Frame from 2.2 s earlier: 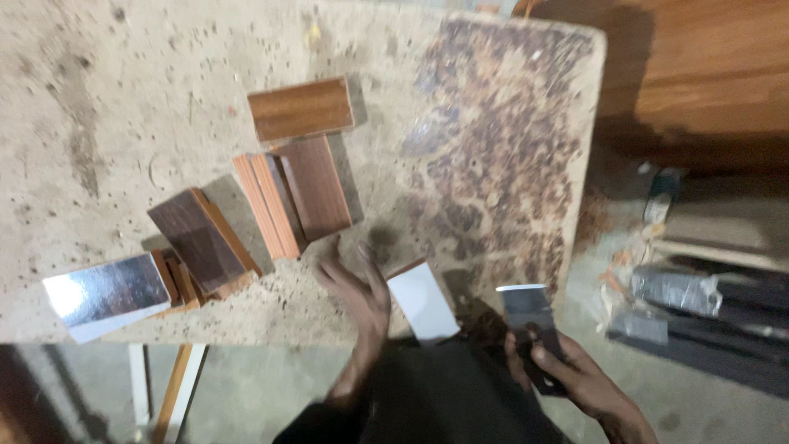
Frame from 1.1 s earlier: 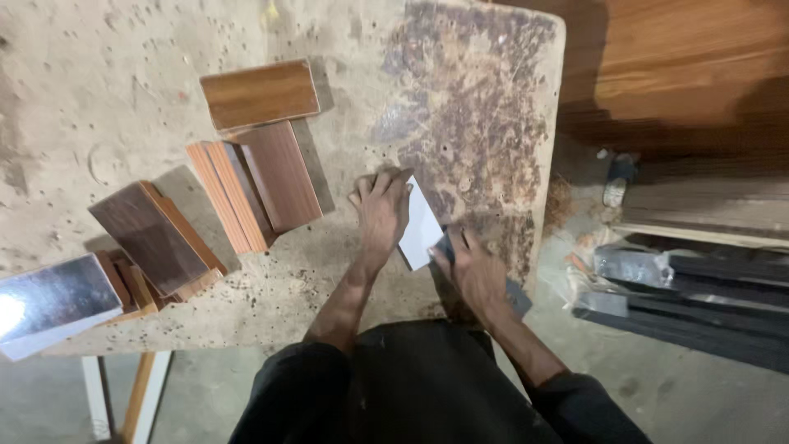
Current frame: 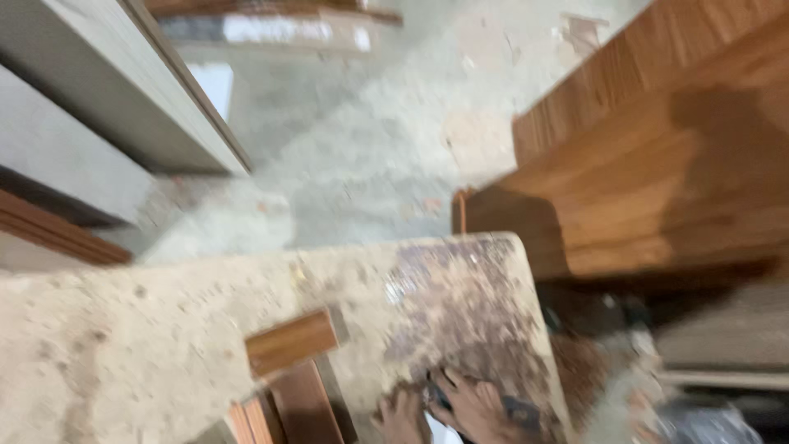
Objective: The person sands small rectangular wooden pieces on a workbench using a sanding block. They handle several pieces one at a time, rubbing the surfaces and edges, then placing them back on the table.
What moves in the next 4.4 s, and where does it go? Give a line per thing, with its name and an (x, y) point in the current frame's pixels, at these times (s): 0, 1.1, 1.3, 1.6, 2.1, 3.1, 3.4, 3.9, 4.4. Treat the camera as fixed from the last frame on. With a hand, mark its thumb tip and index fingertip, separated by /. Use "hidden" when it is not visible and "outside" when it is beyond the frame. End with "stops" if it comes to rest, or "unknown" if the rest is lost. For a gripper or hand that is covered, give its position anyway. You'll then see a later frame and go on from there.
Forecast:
white laminated wooden piece: (439, 429) (394, 427) outside (400, 431) (403, 409) outside outside (385, 436) (416, 397)
flat dark metal scraper blade: (486, 403) (470, 407) (471, 397) (440, 381) (486, 428) (457, 406) (458, 376) (432, 352) hidden
left hand: (421, 404)/(409, 382) (403, 399)/(404, 383) (411, 414)/(407, 392) (417, 441)/(402, 420) (381, 398)/(378, 372) (396, 418)/(392, 411) (410, 428)/(404, 417) (382, 401)/(371, 399) (416, 339)/(412, 321)
right hand: (432, 412)/(437, 376) (420, 410)/(425, 373) (429, 401)/(415, 384) (416, 422)/(401, 410) (448, 439)/(452, 410) (415, 435)/(414, 394) (439, 426)/(419, 405) (403, 378)/(386, 364) (334, 339)/(319, 321)

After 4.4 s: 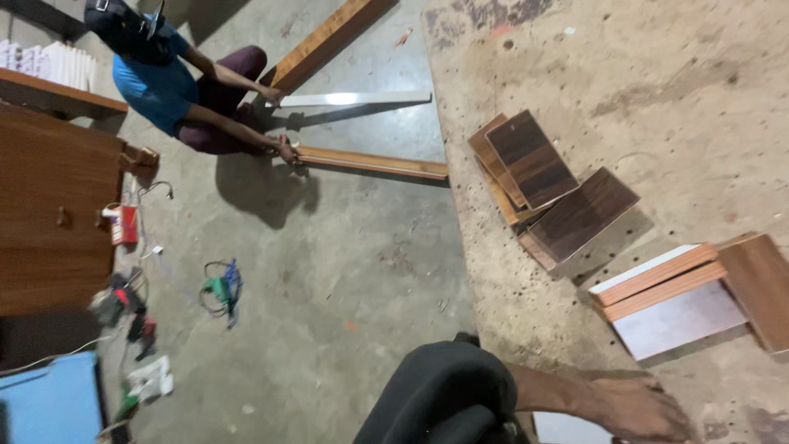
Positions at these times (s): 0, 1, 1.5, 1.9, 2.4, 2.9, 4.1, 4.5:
white laminated wooden piece: (579, 430) hidden hidden outside outside outside outside outside
left hand: (669, 442)/(691, 435) (654, 419)/(675, 406) (714, 433)/(733, 411) outside/(667, 431) outside outside outside outside/(612, 440)
right hand: (653, 334)/(666, 310) outside outside outside outside outside outside outside

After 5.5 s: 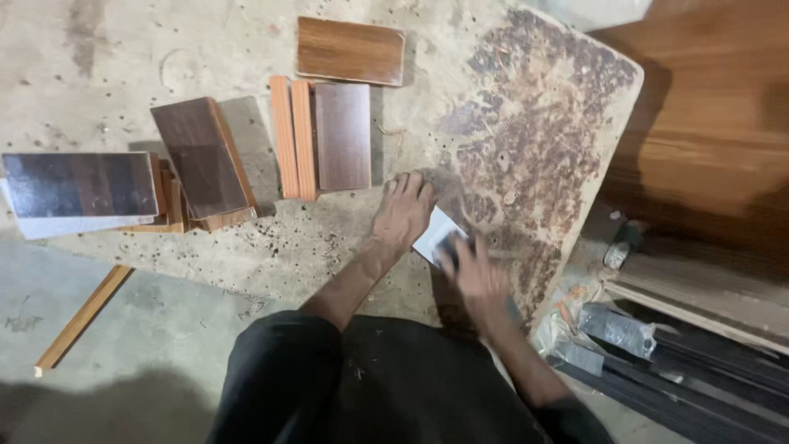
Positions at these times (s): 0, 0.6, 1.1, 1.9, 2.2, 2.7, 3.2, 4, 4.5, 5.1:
white laminated wooden piece: (432, 231) (437, 198) (437, 198) (445, 210) (416, 181) (399, 201) (434, 202) (440, 203) (416, 195) (407, 187)
flat dark metal scraper blade: (473, 277) (520, 258) (490, 216) (497, 166) (497, 226) (498, 201) (494, 262) (506, 171) (500, 213) (496, 212)
left hand: (434, 189)/(428, 176) (467, 195)/(470, 192) (442, 177)/(445, 161) (428, 191)/(403, 168) (444, 155)/(446, 146) (427, 188)/(434, 173) (446, 180)/(445, 151) (440, 166)/(439, 140) (432, 172)/(430, 150) (442, 172)/(428, 137)
right hand: (440, 238)/(455, 214) (507, 264)/(526, 229) (447, 206)/(473, 181) (454, 215)/(454, 179) (447, 206)/(466, 181) (440, 198)/(452, 161) (442, 245)/(466, 222) (448, 181)/(462, 146) (446, 210)/(461, 184) (445, 193)/(462, 162)

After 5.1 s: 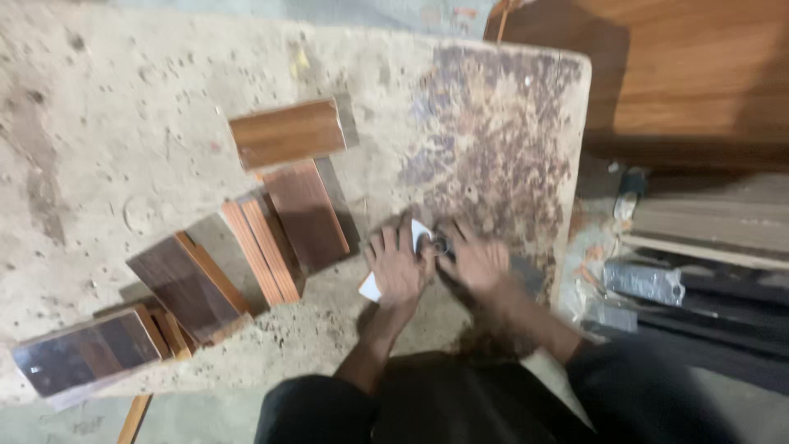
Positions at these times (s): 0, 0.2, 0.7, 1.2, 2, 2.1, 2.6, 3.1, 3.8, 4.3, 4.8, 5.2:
white laminated wooden piece: (397, 260) (395, 255) (395, 261) (422, 283) (434, 293) (434, 267) (510, 324) (462, 338) (344, 372) (104, 390) (130, 379) (131, 387)
flat dark metal scraper blade: (488, 259) (489, 244) (476, 246) (500, 304) (473, 265) (467, 219) (548, 344) (500, 322) (489, 286) (488, 302) (512, 297) (502, 298)
glossy dark striped wooden piece: (89, 352) (89, 352) (89, 352) (89, 352) (89, 352) (89, 352) (89, 352) (89, 352) (89, 352) (89, 352) (195, 350) (190, 363)
left hand: (426, 237)/(404, 207) (421, 235)/(401, 208) (417, 240)/(411, 213) (403, 247)/(392, 235) (408, 237)/(403, 222) (408, 235)/(394, 213) (457, 295)/(469, 270) (437, 323)/(418, 282) (388, 332)/(352, 315) (154, 308)/(46, 320) (188, 365)/(126, 309) (200, 370)/(144, 318)
right hand: (435, 253)/(443, 217) (434, 250)/(437, 216) (429, 240)/(436, 207) (448, 290)/(466, 264) (419, 248)/(421, 212) (424, 226)/(431, 205) (536, 320)/(550, 289) (483, 328)/(487, 298) (474, 299)/(476, 263) (473, 310)/(470, 273) (495, 299)/(503, 272) (486, 307)/(487, 274)

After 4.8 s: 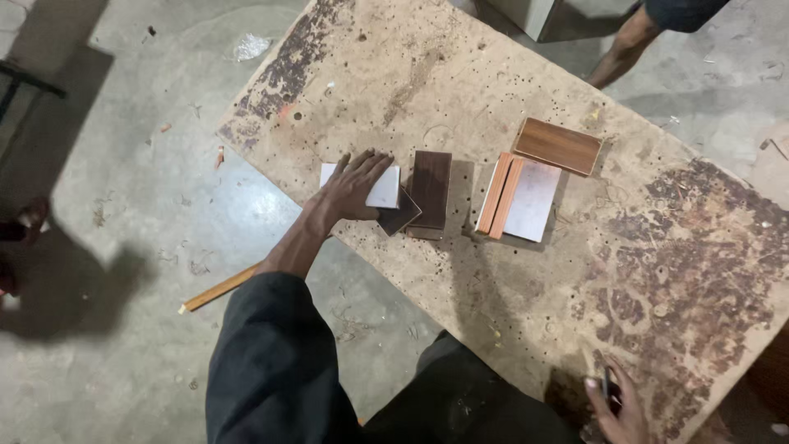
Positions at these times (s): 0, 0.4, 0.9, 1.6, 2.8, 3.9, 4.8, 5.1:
white laminated wooden piece: (361, 185) (356, 191) (369, 198) (338, 175) stops
flat dark metal scraper blade: (609, 392) (601, 380) (603, 395) (603, 392) (606, 415) (571, 410) (593, 408) (626, 405)
dark brown wooden piece: (429, 190) (429, 190) (429, 190) (415, 189) (434, 274) (412, 258) stops
golden wood-grain piece with a pale brown side: (424, 233) (424, 233) (424, 233) hidden (443, 192) (602, 364) (617, 364) (658, 359)
glossy dark striped wooden piece: (390, 207) (383, 210) (373, 210) (353, 179) stops
left hand: (373, 215)/(388, 154) (370, 228)/(389, 166) (385, 234)/(402, 173) (434, 163)/(424, 136) (417, 212)/(426, 214) (646, 338)/(642, 326) (646, 335)/(648, 328) (645, 353)/(632, 341)
right hand: (593, 377)/(610, 367) (582, 375)/(597, 352) (586, 376)/(599, 369) (587, 383)/(601, 362) (595, 393)/(610, 379) (604, 374)/(590, 351) (635, 393)/(596, 348) (688, 387)/(634, 349)

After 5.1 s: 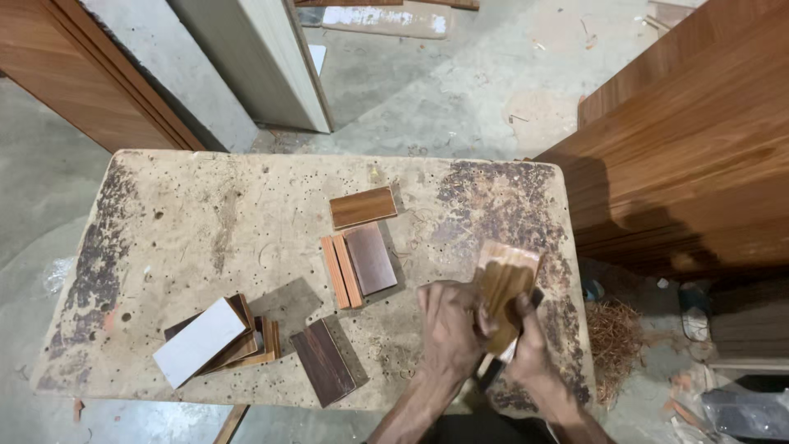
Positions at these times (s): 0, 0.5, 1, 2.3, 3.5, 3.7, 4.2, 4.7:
flat dark metal scraper blade: (505, 345) (524, 296) (528, 345) (479, 311) (610, 387) (634, 398) (509, 312) (507, 302)
golden wood-grain piece with a pale brown side: (503, 296) (466, 297) (438, 303) (451, 334) (458, 331) (452, 321) (446, 316) (512, 332)
left hand: (486, 300)/(472, 299) (450, 283)/(445, 260) (466, 308)/(424, 277) (439, 313)/(432, 317) (448, 311)/(433, 307) (474, 354)/(479, 341) (468, 341)/(472, 336) (506, 346)/(497, 324)
right hand: (524, 302)/(484, 302) (537, 287)/(527, 282) (518, 330)/(515, 308) (485, 317)/(479, 308) (605, 396)/(596, 383) (601, 385)/(619, 358) (510, 334)/(523, 300) (515, 361)/(527, 307)

